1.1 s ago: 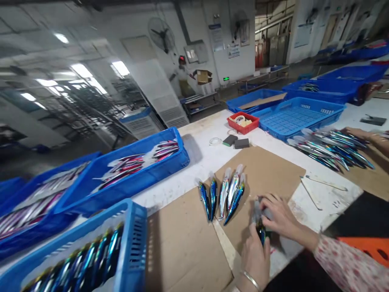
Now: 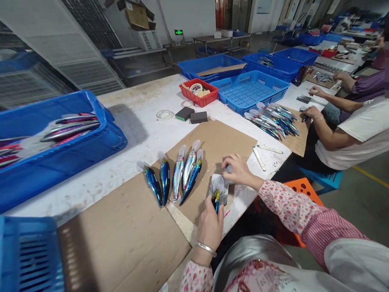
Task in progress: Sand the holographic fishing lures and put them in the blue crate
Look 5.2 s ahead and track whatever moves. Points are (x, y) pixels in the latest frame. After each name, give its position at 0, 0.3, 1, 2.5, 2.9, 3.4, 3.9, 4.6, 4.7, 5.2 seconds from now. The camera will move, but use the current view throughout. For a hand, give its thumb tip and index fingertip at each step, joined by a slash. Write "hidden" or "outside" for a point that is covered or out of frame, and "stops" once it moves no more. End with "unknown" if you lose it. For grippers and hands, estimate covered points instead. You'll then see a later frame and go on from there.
blue holographic fishing lure: (216, 204) (217, 206) (217, 205) (209, 205) (208, 208) (208, 208) stops
small gray sanding sponge: (227, 169) (222, 185) (222, 185) (214, 178) (201, 185) (219, 176) (202, 184) (204, 185) (207, 182) (221, 174)
left hand: (219, 205)/(214, 198) (220, 205)/(214, 197) (220, 205)/(213, 197) (208, 210)/(203, 206) (208, 209)/(201, 202) (202, 210)/(201, 208) unknown
right hand: (223, 175)/(222, 170) (218, 183)/(217, 177) (218, 184)/(216, 179) (209, 185)/(206, 177) (207, 187)/(203, 178) (207, 187)/(205, 177) (205, 188)/(203, 178) (206, 187)/(203, 179) (207, 188)/(203, 179) (211, 183)/(209, 176)

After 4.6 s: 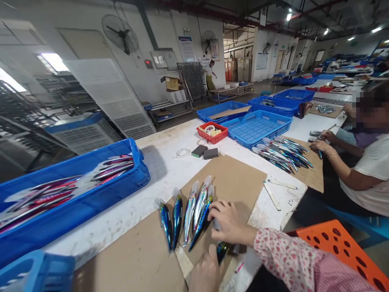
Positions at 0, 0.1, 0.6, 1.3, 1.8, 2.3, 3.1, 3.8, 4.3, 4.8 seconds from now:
blue holographic fishing lure: (221, 252) (221, 250) (224, 253) (224, 251) (230, 249) (236, 249) (235, 245) stops
small gray sanding sponge: (216, 224) (220, 220) (234, 211) (230, 208) (241, 203) (238, 198) (232, 206) (228, 216) (231, 200) (229, 216)
left hand: (214, 259)/(214, 253) (215, 259)/(215, 253) (220, 258)/(215, 256) (225, 252)/(217, 246) (232, 263)/(229, 236) (237, 259)/(230, 235) (234, 257)/(229, 236) unknown
right hand: (218, 227)/(215, 217) (219, 228)/(216, 217) (224, 222)/(221, 213) (223, 212)/(220, 204) (237, 205)/(235, 197) (234, 207)/(233, 200) (228, 210)/(228, 201) (225, 213)/(226, 203) (225, 211)/(226, 202) (226, 214)/(225, 204)

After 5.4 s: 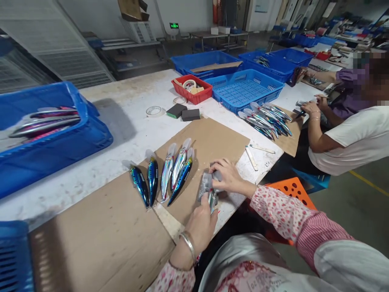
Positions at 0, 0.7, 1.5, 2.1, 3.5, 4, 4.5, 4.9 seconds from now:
small gray sanding sponge: (216, 176) (224, 158) (214, 174) (214, 173) (207, 166) (218, 156) (220, 152) (212, 157)
left hand: (214, 207)/(209, 191) (201, 211)/(204, 190) unknown
right hand: (212, 177)/(210, 169) (220, 161)/(218, 154) (208, 178)/(206, 171) (205, 179)/(202, 172) (204, 172)/(202, 165) (213, 157)/(213, 151) (215, 151)/(215, 145) (207, 166)/(207, 160)

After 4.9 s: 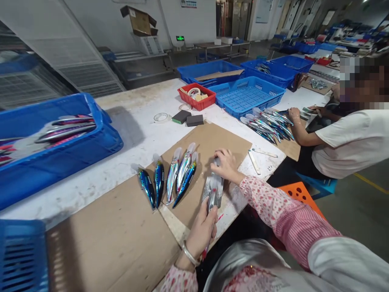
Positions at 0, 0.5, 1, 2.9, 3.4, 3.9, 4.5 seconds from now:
blue holographic fishing lure: (211, 207) (208, 220) (206, 217) hidden hidden hidden hidden
small gray sanding sponge: (216, 163) (219, 180) (219, 166) hidden (234, 172) (233, 173) (231, 169)
left hand: (216, 207)/(213, 198) (215, 206)/(212, 200) (213, 207)/(213, 206) outside outside/(5, 287) (147, 181)/(145, 184) unknown

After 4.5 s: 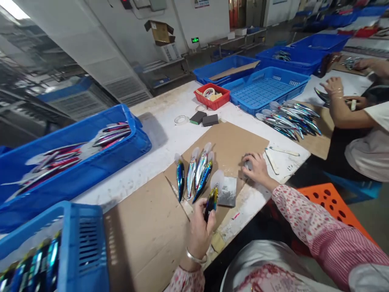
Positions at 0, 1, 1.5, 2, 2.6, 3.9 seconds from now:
small gray sanding sponge: (247, 166) (230, 180) (230, 168) (228, 184) (229, 182) (224, 181)
blue holographic fishing lure: hidden (225, 206) (224, 204) (223, 208) (224, 209) (216, 209)
right hand: (244, 167)/(243, 161) (226, 178)/(226, 172) (226, 178)/(225, 172) (224, 182)/(224, 175) (225, 180)/(225, 173) (219, 186)/(217, 178)

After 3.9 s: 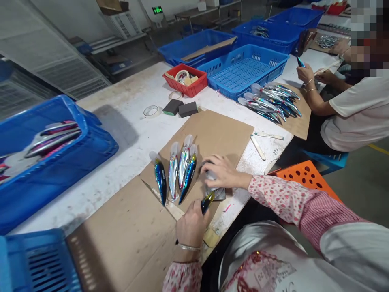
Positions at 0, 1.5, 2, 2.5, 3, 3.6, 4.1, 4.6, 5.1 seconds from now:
small gray sanding sponge: (210, 175) (208, 175) (195, 182) (215, 170) (202, 177) (205, 166) (216, 173) (216, 167) (215, 181)
blue holographic fishing lure: (205, 204) (206, 203) (205, 205) (207, 204) (206, 203) (205, 206) (214, 203) (214, 202) (215, 205)
left hand: (203, 209)/(201, 202) (203, 208)/(201, 202) (204, 209)/(199, 204) (204, 209)/(201, 205) (203, 209)/(201, 208) (206, 208)/(201, 204) (218, 204)/(210, 196) stops
right hand: (205, 182)/(202, 174) (202, 182)/(199, 175) (199, 185)/(193, 175) (205, 180)/(198, 170) (200, 182)/(194, 172) (200, 174)/(195, 162) (211, 176)/(208, 165) (213, 176)/(208, 164) (212, 179)/(206, 169)

